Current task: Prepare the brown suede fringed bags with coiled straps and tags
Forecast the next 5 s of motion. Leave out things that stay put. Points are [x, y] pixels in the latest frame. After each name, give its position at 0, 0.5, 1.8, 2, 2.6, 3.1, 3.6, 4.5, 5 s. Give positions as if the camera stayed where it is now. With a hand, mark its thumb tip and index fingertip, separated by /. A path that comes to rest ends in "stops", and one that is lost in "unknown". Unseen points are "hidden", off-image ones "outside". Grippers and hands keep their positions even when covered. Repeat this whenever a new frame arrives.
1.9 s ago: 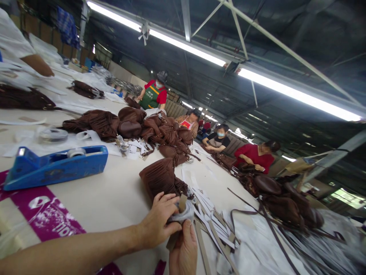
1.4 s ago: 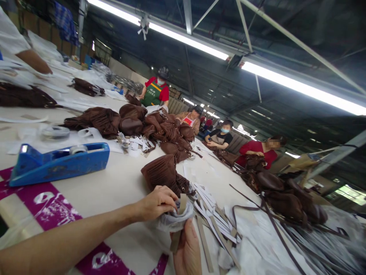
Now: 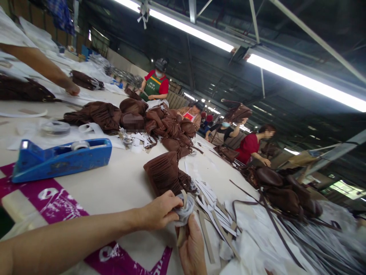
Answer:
coiled strap wrapped in white film: [183, 209] [185, 209] [173, 239] [173, 238] [172, 240] [171, 242] [172, 243] [176, 233] [174, 236]
tan and white paper tag strip: [182, 231] [181, 229] [179, 233] [177, 233] [173, 234] [177, 244] [180, 247] [174, 243] [174, 243]
left hand: [176, 216]/[182, 212] [179, 221]/[181, 222] [166, 238]/[164, 241] [164, 245]/[166, 249] [167, 247]/[173, 238] [170, 236]/[171, 240] [173, 238]/[172, 239] [171, 247]/[170, 249] [170, 248]/[170, 248]
right hand: [191, 212]/[185, 207] [191, 214]/[186, 210] [179, 260]/[175, 256] [177, 252]/[171, 254] [180, 255]/[172, 255] [179, 253]/[174, 245] [178, 250]/[173, 249] [180, 249]/[175, 253] [180, 247]/[175, 243]

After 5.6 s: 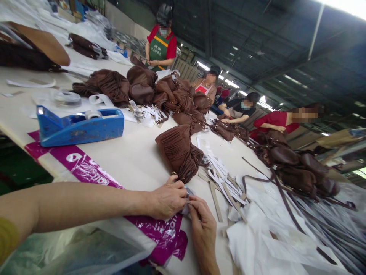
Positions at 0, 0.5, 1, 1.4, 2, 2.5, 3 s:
coiled strap wrapped in white film: [187, 199] [187, 198] [190, 197] [190, 198] [193, 202] [191, 200] [195, 198]
tan and white paper tag strip: hidden hidden [185, 209] [187, 207] [197, 199] [196, 198] [197, 191]
left hand: [183, 207]/[181, 208] [187, 208]/[182, 210] [184, 204]/[184, 207] [184, 203]/[184, 205] [195, 201]/[187, 203] [190, 195]/[191, 199] [195, 205]/[193, 203]
right hand: [192, 205]/[186, 206] [192, 209]/[186, 206] [193, 213]/[183, 208] [196, 212]/[186, 204] [206, 199]/[195, 197] [204, 202]/[194, 199] [201, 192]/[198, 194]

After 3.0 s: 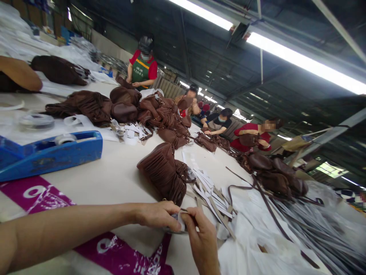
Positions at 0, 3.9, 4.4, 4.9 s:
coiled strap wrapped in white film: [178, 223] [187, 234] [192, 239] [191, 238]
tan and white paper tag strip: [181, 214] [181, 236] [186, 241] [187, 241]
left hand: [179, 231]/[176, 229] [181, 229]/[185, 228] [188, 235]/[188, 234] [192, 245]/[188, 245]
right hand: [184, 214]/[182, 217] outside outside unknown

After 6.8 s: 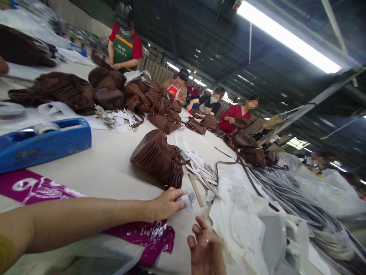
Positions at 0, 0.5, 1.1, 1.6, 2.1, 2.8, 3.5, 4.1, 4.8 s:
coiled strap wrapped in white film: [188, 199] [187, 202] [185, 202] [186, 203] [186, 202] [186, 204] [189, 209] [190, 212] [180, 214]
tan and white paper tag strip: [185, 202] [185, 206] [183, 203] [184, 205] [185, 205] [184, 204] [185, 210] [188, 213] [185, 215]
left hand: [184, 204]/[186, 206] [185, 208]/[185, 208] [186, 207]/[184, 209] [188, 208]/[185, 210] [184, 207]/[183, 209] [185, 206]/[181, 212] [186, 209]/[184, 215] [187, 217]/[185, 222] [186, 208]/[186, 199]
right hand: [207, 235]/[200, 235] [205, 224]/[201, 225] [191, 213]/[186, 209] [191, 217]/[186, 214] [189, 217]/[182, 224] [185, 210]/[183, 225] [183, 212]/[188, 218] [191, 218]/[187, 219] [190, 218]/[187, 225]

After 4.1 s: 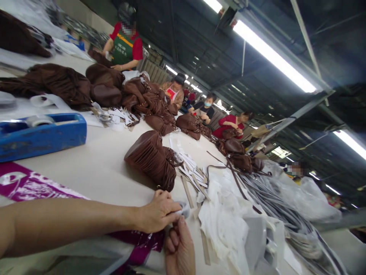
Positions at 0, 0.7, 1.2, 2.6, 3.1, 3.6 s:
coiled strap wrapped in white film: [181, 212] [172, 213] [172, 212] [165, 232] [162, 242] [158, 252]
left hand: [179, 216]/[176, 221] [178, 207]/[179, 199] [174, 206]/[177, 196] [178, 223]/[190, 236] [169, 253]/[171, 260] [167, 246]/[188, 250]
right hand: [183, 216]/[178, 219] [182, 216]/[178, 224] [180, 213]/[177, 220] [182, 225]/[178, 234] unknown

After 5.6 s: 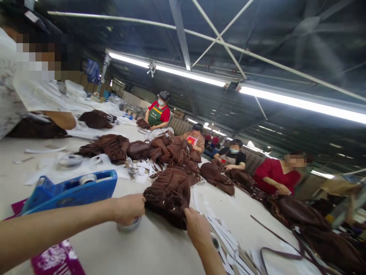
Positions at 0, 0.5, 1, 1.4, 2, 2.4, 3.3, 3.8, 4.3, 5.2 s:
brown suede fringed bag: [169, 196] [169, 194] [168, 198] [167, 203] [166, 208] [159, 216] [152, 216] [156, 215] [162, 212] [165, 207]
translucent white wrapping sheet: hidden hidden hidden hidden hidden hidden hidden hidden outside [148, 263]
right hand: [191, 219]/[184, 217] [166, 214]/[165, 210] [167, 218]/[157, 209] [156, 228]/[148, 211] [160, 224]/[154, 207] outside unknown

